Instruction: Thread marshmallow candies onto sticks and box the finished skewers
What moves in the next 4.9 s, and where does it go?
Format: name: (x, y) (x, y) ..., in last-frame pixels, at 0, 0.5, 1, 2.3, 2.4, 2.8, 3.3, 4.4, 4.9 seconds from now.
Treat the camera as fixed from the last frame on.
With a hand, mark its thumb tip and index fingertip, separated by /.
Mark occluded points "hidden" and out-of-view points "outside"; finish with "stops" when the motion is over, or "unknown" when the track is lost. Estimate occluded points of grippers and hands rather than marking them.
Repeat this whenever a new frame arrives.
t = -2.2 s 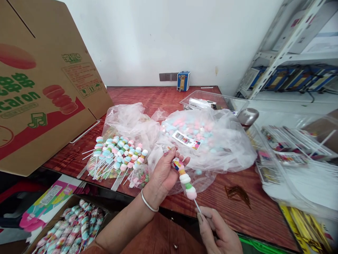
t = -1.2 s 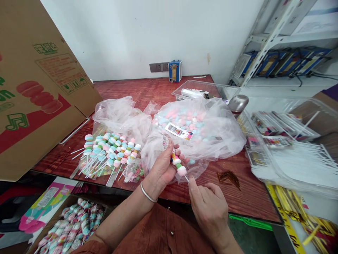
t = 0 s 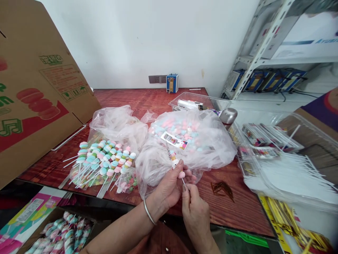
pastel marshmallow skewer: (177, 166) (178, 170) (181, 167) (182, 169) (183, 168) (186, 168) (185, 170) (189, 174) (187, 175)
printed clear candy wrapper: (173, 157) (175, 164) (178, 161) (181, 168) (182, 167) (185, 167) (184, 169) (189, 172) (187, 175)
left hand: (180, 159)/(185, 166) (180, 155)/(181, 162) (191, 166)/(192, 170) (193, 184)/(199, 184) (195, 186)/(200, 184) (195, 185)/(203, 183) (192, 183)/(195, 178) (196, 191)/(198, 193) (183, 181)/(180, 190)
right hand: (186, 188)/(182, 189) (185, 188)/(182, 190) (188, 185)/(181, 180) (196, 186)/(191, 190) (197, 185)/(192, 187) (197, 189)/(194, 197) (196, 195)/(190, 195) (194, 192)/(186, 198) (225, 196)/(220, 196)

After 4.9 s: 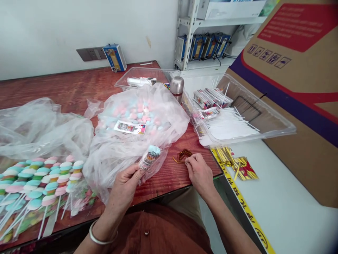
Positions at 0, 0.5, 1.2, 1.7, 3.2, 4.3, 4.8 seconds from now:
pastel marshmallow skewer: (148, 159) (141, 158) (169, 153) (167, 151) (168, 147) (103, 188) hidden
printed clear candy wrapper: (148, 159) (141, 158) (169, 153) (168, 150) (169, 147) (103, 186) hidden
gold twist tie: (178, 161) (178, 164) (160, 157) (158, 161) (159, 159) hidden hidden
left hand: (145, 169)/(145, 178) (135, 168)/(136, 174) (154, 163)/(158, 154) (153, 161)/(157, 159) (157, 160)/(162, 158) (104, 195)/(115, 184) unknown
right hand: (188, 161)/(184, 163) (182, 165)/(178, 166) (161, 162)/(161, 167) (159, 162)/(160, 167) (161, 161)/(160, 164) unknown

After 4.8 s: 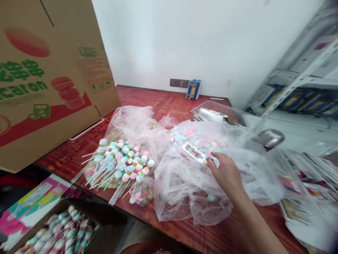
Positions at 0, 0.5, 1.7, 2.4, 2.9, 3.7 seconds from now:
printed clear candy wrapper: (200, 155) (195, 154) (202, 181) (139, 185) (48, 205) (141, 170)
right hand: (209, 160)/(210, 156) (211, 158)/(205, 156) (244, 204)/(229, 193) (173, 196)/(168, 190) (104, 160)/(105, 169) unknown

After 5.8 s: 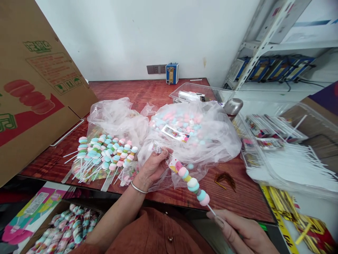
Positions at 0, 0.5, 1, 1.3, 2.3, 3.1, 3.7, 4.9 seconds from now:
printed clear candy wrapper: (168, 159) (169, 161) (174, 161) (180, 166) (181, 162) (185, 161) (187, 157) (192, 154)
pastel marshmallow skewer: (193, 185) (191, 190) (194, 184) (191, 180) (187, 176) (190, 173) (192, 169) (196, 168)
left hand: (168, 151)/(170, 152) (169, 154)/(172, 154) (173, 151)/(174, 153) (180, 149)/(180, 149) (178, 145)/(185, 149) (182, 145)/(192, 149) (184, 145)/(189, 154) (198, 155)/(202, 161)

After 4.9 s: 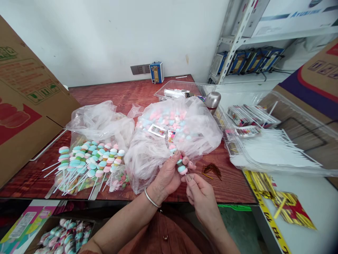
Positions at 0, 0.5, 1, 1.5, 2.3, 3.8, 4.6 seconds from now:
printed clear candy wrapper: (174, 150) (172, 146) (176, 147) (179, 141) (177, 149) (173, 154) (173, 155)
pastel marshmallow skewer: (179, 163) (177, 158) (179, 155) (181, 146) (178, 151) (172, 155) (172, 156)
left hand: (179, 151)/(184, 156) (174, 138)/(176, 134) (183, 140)/(185, 141) (192, 147)/(193, 150) (187, 162)/(190, 161) (167, 163)/(170, 165) (167, 164)/(168, 168)
right hand: (186, 176)/(180, 182) (187, 172)/(182, 173) (189, 169)/(183, 182) (188, 166)/(182, 169) (189, 168)/(186, 168) (209, 180)/(204, 184) (207, 179)/(203, 182)

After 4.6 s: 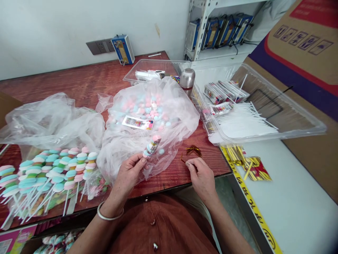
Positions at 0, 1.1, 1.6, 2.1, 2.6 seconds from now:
printed clear candy wrapper: (152, 147) (158, 149) (174, 154) (182, 149) (176, 139)
pastel marshmallow skewer: (151, 148) (157, 150) (172, 154) (180, 149) (176, 140)
gold twist tie: (184, 161) (185, 164) (178, 159) (172, 156) (171, 154)
left hand: (146, 158)/(149, 161) (151, 159)/(152, 164) (156, 159)/(161, 159) (165, 158)/(170, 153) (173, 151)/(173, 155)
right hand: (189, 162)/(186, 166) (189, 165)/(186, 164) (183, 165)/(181, 172) (174, 158)/(172, 164) (175, 154)/(174, 150)

